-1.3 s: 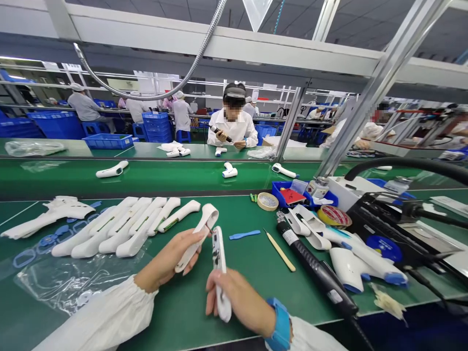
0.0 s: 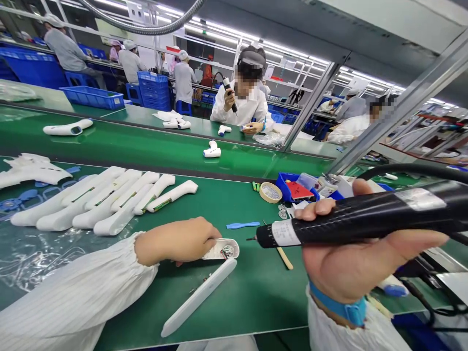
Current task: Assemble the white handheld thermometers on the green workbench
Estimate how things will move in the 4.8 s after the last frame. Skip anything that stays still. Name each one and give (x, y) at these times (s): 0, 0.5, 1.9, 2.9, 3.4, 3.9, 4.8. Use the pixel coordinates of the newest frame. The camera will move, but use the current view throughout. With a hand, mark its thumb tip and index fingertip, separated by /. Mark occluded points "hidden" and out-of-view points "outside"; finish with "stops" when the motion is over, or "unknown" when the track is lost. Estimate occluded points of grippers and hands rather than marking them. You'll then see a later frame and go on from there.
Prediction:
white thermometer body shell: (213, 252) (217, 248) (219, 260) (222, 256) (224, 256) (227, 260) (223, 266)
black electric screwdriver: (366, 216) (291, 206) (303, 222) (292, 224) (319, 235) (430, 266) (312, 274)
right hand: (433, 226)/(359, 182) (315, 213)/(262, 182) (351, 204)/(297, 192) (313, 230)/(266, 213) (392, 253)/(291, 208) (431, 276)/(396, 226) (331, 271)/(304, 267)

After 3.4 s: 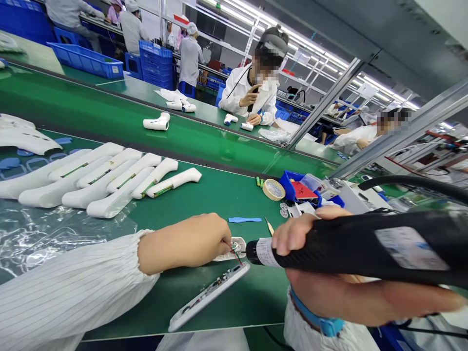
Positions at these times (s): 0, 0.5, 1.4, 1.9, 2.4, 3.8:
white thermometer body shell: (229, 251) (230, 255) (226, 260) (219, 248) (216, 245) (197, 244)
black electric screwdriver: (362, 247) (440, 278) (301, 269) (299, 256) stops
left hand: (227, 245)/(220, 261) (229, 267)/(223, 277) (240, 266)/(224, 253) (200, 247)/(219, 240) (194, 238)/(215, 232) (205, 244)/(204, 234)

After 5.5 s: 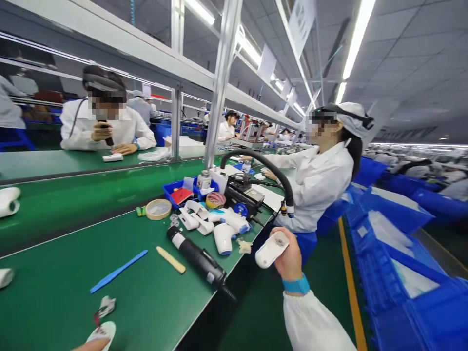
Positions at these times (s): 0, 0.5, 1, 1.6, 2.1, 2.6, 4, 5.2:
white thermometer body shell: (271, 250) hidden hidden outside outside outside outside (64, 350)

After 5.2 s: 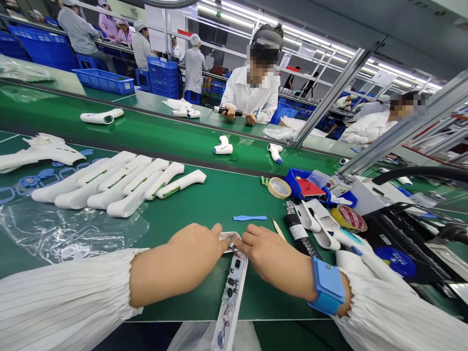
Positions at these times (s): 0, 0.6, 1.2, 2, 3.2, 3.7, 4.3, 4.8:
black electric screwdriver: (300, 232) (323, 263) (402, 210) (305, 196) (300, 200) (296, 200) (266, 198) (280, 198)
right hand: (248, 252)/(233, 241) (347, 261)/(307, 248) (427, 222)/(395, 180) (338, 202)/(273, 180) (342, 209)/(276, 182) (332, 212)/(272, 184) (293, 205)/(239, 197) (299, 205)/(244, 191)

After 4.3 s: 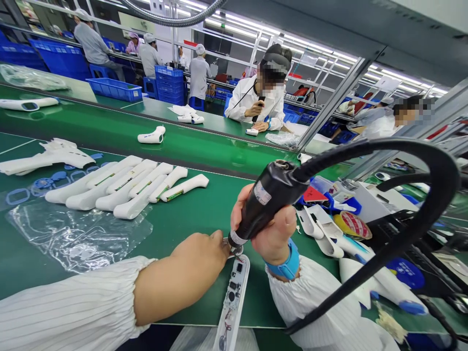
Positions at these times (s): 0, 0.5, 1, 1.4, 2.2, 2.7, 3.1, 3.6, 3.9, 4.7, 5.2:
white thermometer body shell: (229, 249) (229, 246) (226, 240) (223, 249) (215, 259) (217, 256) (214, 249) (216, 244) (217, 243) (216, 243) (204, 260)
black electric screwdriver: (263, 203) (278, 204) (351, 174) (323, 168) (374, 197) (423, 215) (388, 222) (301, 207) (287, 202) (299, 212) (333, 278)
left hand: (208, 254)/(227, 251) (210, 252)/(227, 251) (210, 243)/(228, 235) (217, 261)/(228, 243) (239, 226)/(242, 219) (242, 240)/(242, 231) (218, 240)/(217, 250) (220, 234)/(205, 251) (219, 235)/(206, 250) (221, 234)/(209, 248) (221, 241)/(215, 262)
right hand: (292, 210)/(241, 201) (298, 210)/(245, 196) (379, 172)/(348, 159) (330, 163)/(318, 162) outside/(350, 168) unknown

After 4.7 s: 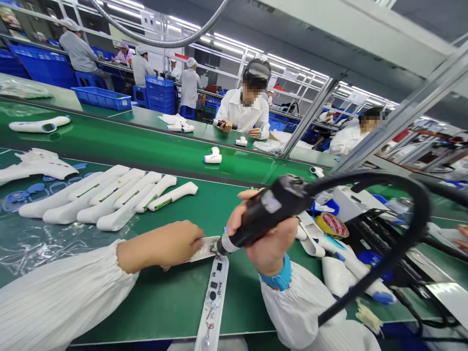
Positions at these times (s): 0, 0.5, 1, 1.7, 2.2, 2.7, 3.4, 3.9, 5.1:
white thermometer body shell: (204, 250) (192, 267) (217, 226) (207, 221) (201, 207) (194, 214) (197, 212) (201, 205) (201, 227)
white thermometer panel with circuit board: (213, 302) (213, 302) (213, 271) (208, 270) (214, 249) (212, 224) (205, 219) (207, 210) (206, 230)
black electric screwdriver: (262, 214) (309, 275) (310, 252) stops
left hand: (208, 240)/(197, 255) (209, 247)/(203, 269) (216, 236)/(223, 221) (207, 229)/(213, 216) (205, 215)/(203, 200) (200, 203)/(206, 209) (201, 203)/(212, 198) (217, 224)/(210, 200) (216, 234)/(203, 226)
right hand: (304, 221)/(248, 196) (310, 269)/(289, 265) (226, 263)/(221, 224) (201, 242)/(199, 229) (201, 231)/(202, 225) (214, 205)/(204, 211) (204, 208)/(202, 201) (205, 207)/(204, 202) (229, 207)/(225, 202)

